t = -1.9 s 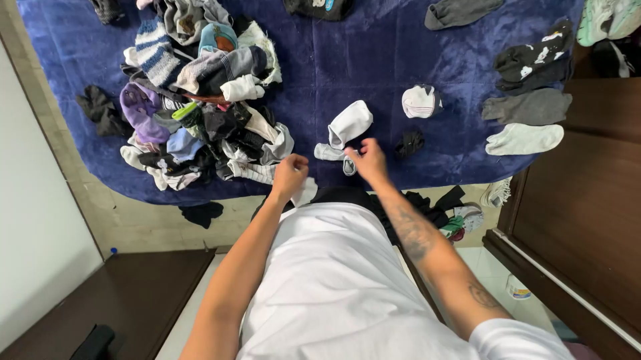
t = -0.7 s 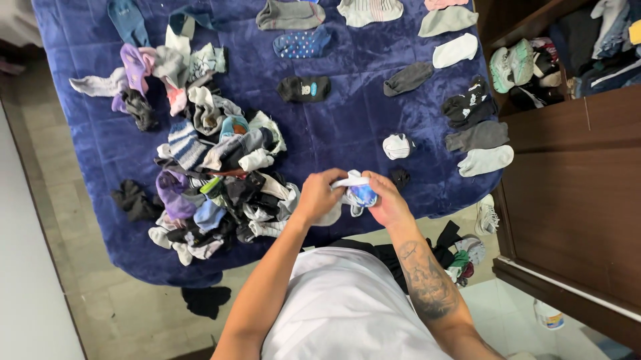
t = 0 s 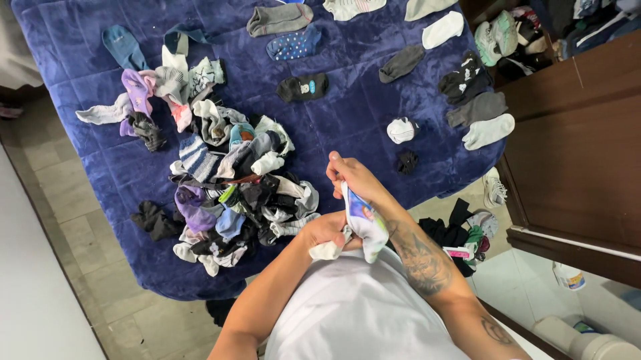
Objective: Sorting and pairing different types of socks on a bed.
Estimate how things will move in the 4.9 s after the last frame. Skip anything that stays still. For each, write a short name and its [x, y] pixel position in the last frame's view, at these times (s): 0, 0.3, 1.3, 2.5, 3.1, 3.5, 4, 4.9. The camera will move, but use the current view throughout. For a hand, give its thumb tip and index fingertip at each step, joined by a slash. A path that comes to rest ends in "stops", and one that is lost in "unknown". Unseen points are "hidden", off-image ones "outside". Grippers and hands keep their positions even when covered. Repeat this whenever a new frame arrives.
blue and green cartoon sock with white lining: [366, 222] [361, 211] [354, 218] [377, 164] [400, 96] [395, 85] stops
white sock with brown bear motif: [325, 250] [324, 249] [312, 245] [336, 198] [344, 167] [347, 153] [311, 141] [311, 141]
pink and blue cartoon sock with white lining: [443, 30] [443, 30] [443, 30] [443, 30] [443, 30] [443, 30] [442, 13] [386, 61]
left hand: [340, 238]/[374, 225] [349, 246]/[357, 227] [353, 218]/[334, 219] [367, 127]/[367, 124] [367, 103]/[360, 103] [367, 110]/[360, 102] [341, 132]/[334, 132] [398, 29]/[402, 33]
right hand: [334, 152]/[336, 180] [347, 154]/[340, 170] [387, 198]/[388, 202] [441, 103]/[445, 107] [452, 52]/[457, 50] [385, 105]/[377, 102] [424, 17]/[432, 8] [412, 41]/[412, 38]

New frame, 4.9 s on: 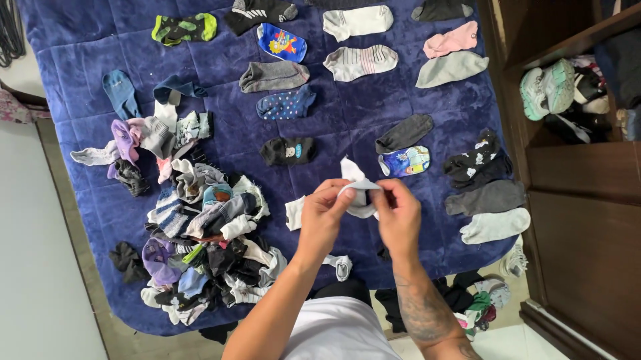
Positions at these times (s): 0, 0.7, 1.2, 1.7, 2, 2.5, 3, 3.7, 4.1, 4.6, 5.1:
white sock with brown bear motif: [295, 213] [295, 213] [295, 213] [295, 213] [295, 213] [295, 213] [295, 213] [311, 208] [324, 214] [335, 208] [336, 213]
pink and blue cartoon sock with white lining: [357, 187] [349, 228] [336, 277] [334, 216] [329, 219] [332, 216] [443, 161] [463, 117] stops
left hand: [350, 190]/[359, 189] [329, 233]/[333, 230] [336, 250]/[341, 257] [282, 225]/[293, 222] [278, 215]/[292, 217] [294, 221]/[302, 225] [330, 233]/[325, 232] [307, 217]/[305, 214] [319, 225]/[319, 217] [294, 218]/[295, 217] [300, 221]/[295, 216]
right hand: [375, 192]/[378, 185] [386, 208]/[367, 220] [377, 295]/[316, 276] [383, 215]/[371, 214] [379, 216]/[364, 221] [362, 212]/[364, 200] [446, 160]/[445, 160] [323, 202]/[320, 210] [326, 204]/[321, 208] [365, 202]/[338, 200] [355, 208]/[351, 204]

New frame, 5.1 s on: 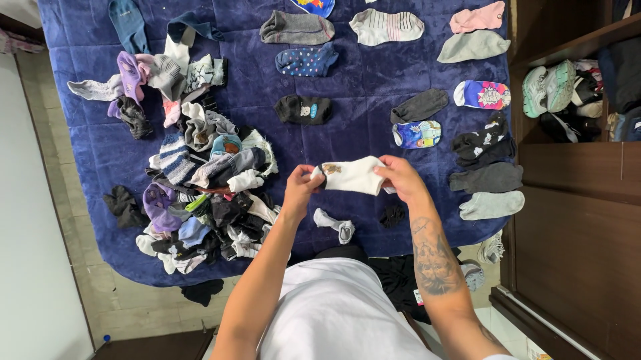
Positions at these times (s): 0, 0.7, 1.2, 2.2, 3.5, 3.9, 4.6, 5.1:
white sock with brown bear motif: [351, 176] [374, 69] stops
light grey Nike ankle sock: [335, 224] [335, 224] [340, 224] [336, 209] [324, 256] [328, 267] [336, 208] [321, 120]
rolled white socks with dark trim: hidden [394, 182] [412, 194] [425, 203] stops
left hand: [322, 175]/[317, 170] [329, 204]/[325, 198] [322, 222]/[327, 216] [303, 239]/[293, 237] [319, 257]/[321, 259] [348, 263]/[370, 285] [286, 223]/[287, 216] [264, 168]/[262, 156]
right hand: [375, 168]/[370, 165] [398, 177]/[410, 168] [427, 183]/[425, 182] [347, 214]/[343, 204] [334, 273]/[326, 263] [353, 318]/[335, 293] [380, 228]/[377, 236] [366, 151]/[372, 145]

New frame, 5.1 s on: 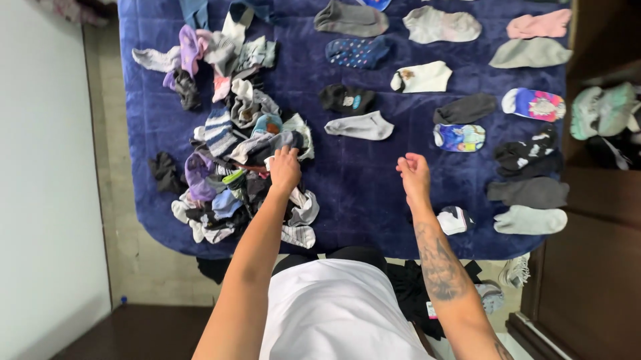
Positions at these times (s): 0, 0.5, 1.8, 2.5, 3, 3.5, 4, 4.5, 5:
rolled white socks with dark trim: [455, 220] [455, 220] [455, 220] [349, 53] hidden hidden hidden hidden hidden
rolled plain white socks: [272, 163] [308, 165] [455, 222] [328, 76] hidden hidden hidden hidden hidden
teal blue ankle sock: [193, 12] [193, 12] [193, 12] [193, 12] [193, 12] [193, 12] [193, 12] [173, 11] [224, 103]
dark teal blue ankle sock: [248, 12] [248, 12] [248, 12] [248, 12] [248, 12] [248, 12] [248, 12] [296, 66] [228, 108]
left hand: [297, 162]/[297, 150] [300, 149]/[305, 152] [347, 253]/[344, 240] [285, 239]/[278, 231] [206, 216]/[200, 210] [175, 193]/[174, 189] [164, 25]/[161, 32] [181, 27]/[175, 23] [223, 123]/[219, 109]
right hand: [401, 159]/[406, 154] [357, 173]/[356, 161] [467, 228]/[467, 223] [355, 75]/[362, 61] [260, 137]/[260, 131] [230, 128]/[230, 118] [237, 14]/outside [289, 66]/[295, 59] [222, 129]/[229, 107]

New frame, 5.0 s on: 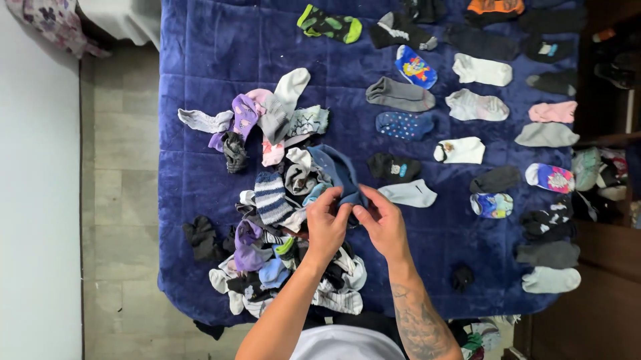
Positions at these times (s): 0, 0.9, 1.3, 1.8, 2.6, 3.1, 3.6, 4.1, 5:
teal blue ankle sock: [338, 178] [406, 282] [402, 299] [412, 182] hidden hidden hidden hidden [425, 36]
dark teal blue ankle sock: [347, 184] [421, 302] [416, 318] [420, 193] hidden hidden hidden hidden [425, 36]
grey and charcoal banded sock: [323, 206] [323, 206] [323, 206] [323, 206] [332, 235] [363, 253] [438, 247] [428, 300] [451, 217]
white sock with thin grey stripes: [338, 300] [338, 300] [338, 300] [338, 300] [338, 300] [338, 300] [338, 300] [325, 298] [336, 272]
rolled black socks: [462, 277] [462, 277] [462, 277] [462, 277] [462, 277] [462, 277] [462, 277] [462, 277] [453, 266]
left hand: [350, 201]/[346, 188] [384, 271]/[390, 261] [398, 284]/[403, 278] [338, 281]/[330, 277] [304, 251]/[317, 249] [354, 269]/[353, 259] [262, 305]/[258, 308] [332, 318]/[333, 309] [369, 312]/[370, 299]
right hand: [355, 208]/[357, 187] [441, 284]/[416, 273] [434, 276]/[411, 261] [428, 184]/[408, 184] [342, 253]/[341, 241] [375, 289]/[369, 267] [436, 268]/[445, 255] [449, 303]/[450, 299] [448, 265]/[457, 259]

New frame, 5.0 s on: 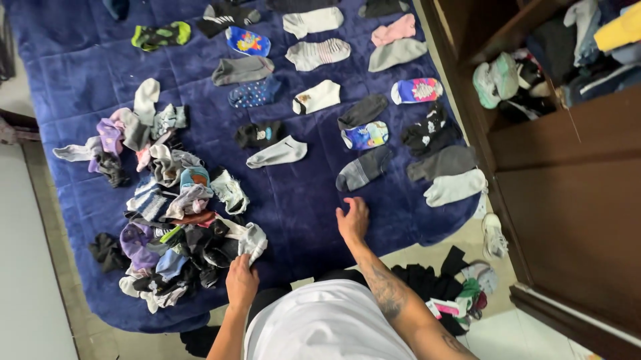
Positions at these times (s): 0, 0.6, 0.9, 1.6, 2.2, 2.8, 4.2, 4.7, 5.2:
white sock with thin grey stripes: [247, 248] [246, 261] [299, 246] [392, 204] [372, 195] stops
rolled black socks: [349, 207] [329, 224] [322, 224] [305, 224] [313, 232] hidden hidden hidden hidden
pale pinkish white sock: [189, 202] [189, 202] [189, 202] [189, 202] [189, 202] [189, 202] [280, 180] [287, 169] [287, 169]
pale green sock with black trim: [230, 192] [230, 192] [230, 192] [230, 192] [230, 192] [230, 192] [206, 189] [237, 199] [266, 220]
left hand: [253, 268]/[250, 256] [249, 267]/[244, 263] [295, 251]/[294, 248] [294, 221]/[285, 212] [308, 230]/[305, 229] [120, 141]/[92, 132] [219, 210]/[211, 201] [215, 204]/[215, 201] [220, 217]/[225, 213]
right hand: [335, 206]/[343, 198] [322, 224]/[327, 212] [302, 251]/[295, 216] [407, 199]/[405, 188] [312, 228]/[310, 217] [302, 222]/[300, 215] [294, 182]/[297, 176] [242, 210]/[243, 197] [271, 204]/[263, 201]

